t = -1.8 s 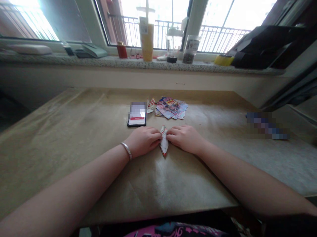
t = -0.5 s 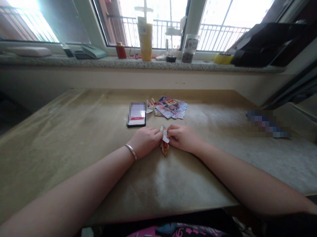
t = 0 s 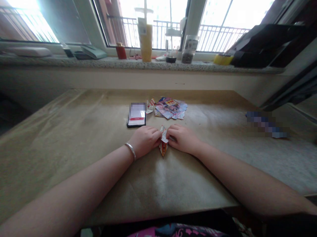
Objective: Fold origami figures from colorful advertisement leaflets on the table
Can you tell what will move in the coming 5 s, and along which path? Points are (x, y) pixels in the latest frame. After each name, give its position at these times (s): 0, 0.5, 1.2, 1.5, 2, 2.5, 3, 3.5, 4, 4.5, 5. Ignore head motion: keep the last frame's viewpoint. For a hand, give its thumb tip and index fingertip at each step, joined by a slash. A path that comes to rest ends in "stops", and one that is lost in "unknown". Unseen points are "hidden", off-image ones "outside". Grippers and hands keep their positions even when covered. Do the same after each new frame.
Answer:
left hand: (161, 140)/(159, 139) (161, 137)/(161, 139) (161, 137)/(160, 138) (162, 137)/(158, 137) (164, 145)/(166, 141) (162, 142)/(167, 141) (161, 142)/(167, 141) (161, 141)/(165, 131) (161, 140)/(160, 140) stops

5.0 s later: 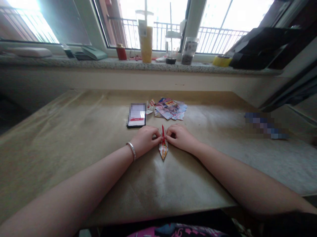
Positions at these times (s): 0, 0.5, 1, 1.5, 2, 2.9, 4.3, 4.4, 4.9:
left hand: (162, 139)/(158, 140) (160, 142)/(164, 139) (161, 142)/(166, 140) (161, 141)/(167, 140) (159, 142)/(167, 140) (158, 142)/(167, 139) (160, 145)/(166, 142) stops
right hand: (166, 137)/(169, 140) (168, 135)/(172, 138) (168, 135)/(171, 138) (169, 135)/(172, 138) (169, 136)/(172, 137) (172, 139)/(170, 140) (177, 138)/(172, 142) stops

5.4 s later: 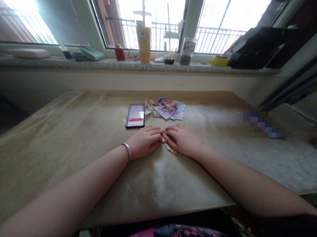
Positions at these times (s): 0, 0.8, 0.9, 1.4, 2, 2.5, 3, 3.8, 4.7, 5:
folded red and white leaflet origami: (167, 143) (163, 142) (163, 141) (162, 140) (165, 142) (164, 142) (163, 141) (161, 138) (162, 136) (160, 134)
left hand: (160, 143)/(162, 142) (159, 141)/(160, 139) (159, 141)/(160, 139) (159, 140)/(159, 139) (161, 145)/(159, 144) (156, 138)/(158, 140) (158, 139)/(159, 140) (156, 141)/(157, 141) (158, 141)/(155, 141) (160, 139)/(157, 140)
right hand: (166, 139)/(165, 136) (166, 141)/(167, 140) (166, 141)/(165, 140) (166, 138)/(167, 139) (167, 146)/(164, 144) (170, 139)/(163, 140) (168, 140)/(162, 140) (167, 142)/(163, 142) (164, 141)/(165, 140) (163, 138)/(164, 138)

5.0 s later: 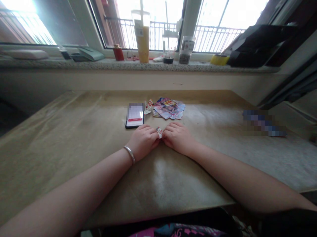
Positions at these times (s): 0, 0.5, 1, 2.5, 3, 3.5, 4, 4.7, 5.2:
left hand: (159, 139)/(157, 140) (159, 139)/(156, 140) (159, 138)/(156, 140) (160, 137)/(160, 135) (161, 137)/(159, 136) (160, 138)/(159, 136) (158, 138)/(158, 139) stops

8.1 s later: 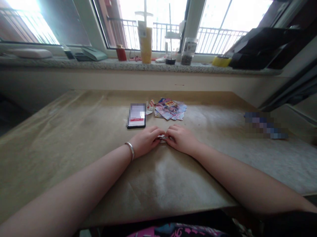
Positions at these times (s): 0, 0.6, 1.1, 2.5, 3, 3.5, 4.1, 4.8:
left hand: (160, 139)/(164, 136) (159, 139)/(158, 139) (159, 138)/(158, 138) (155, 137)/(154, 136) (160, 143)/(161, 140) stops

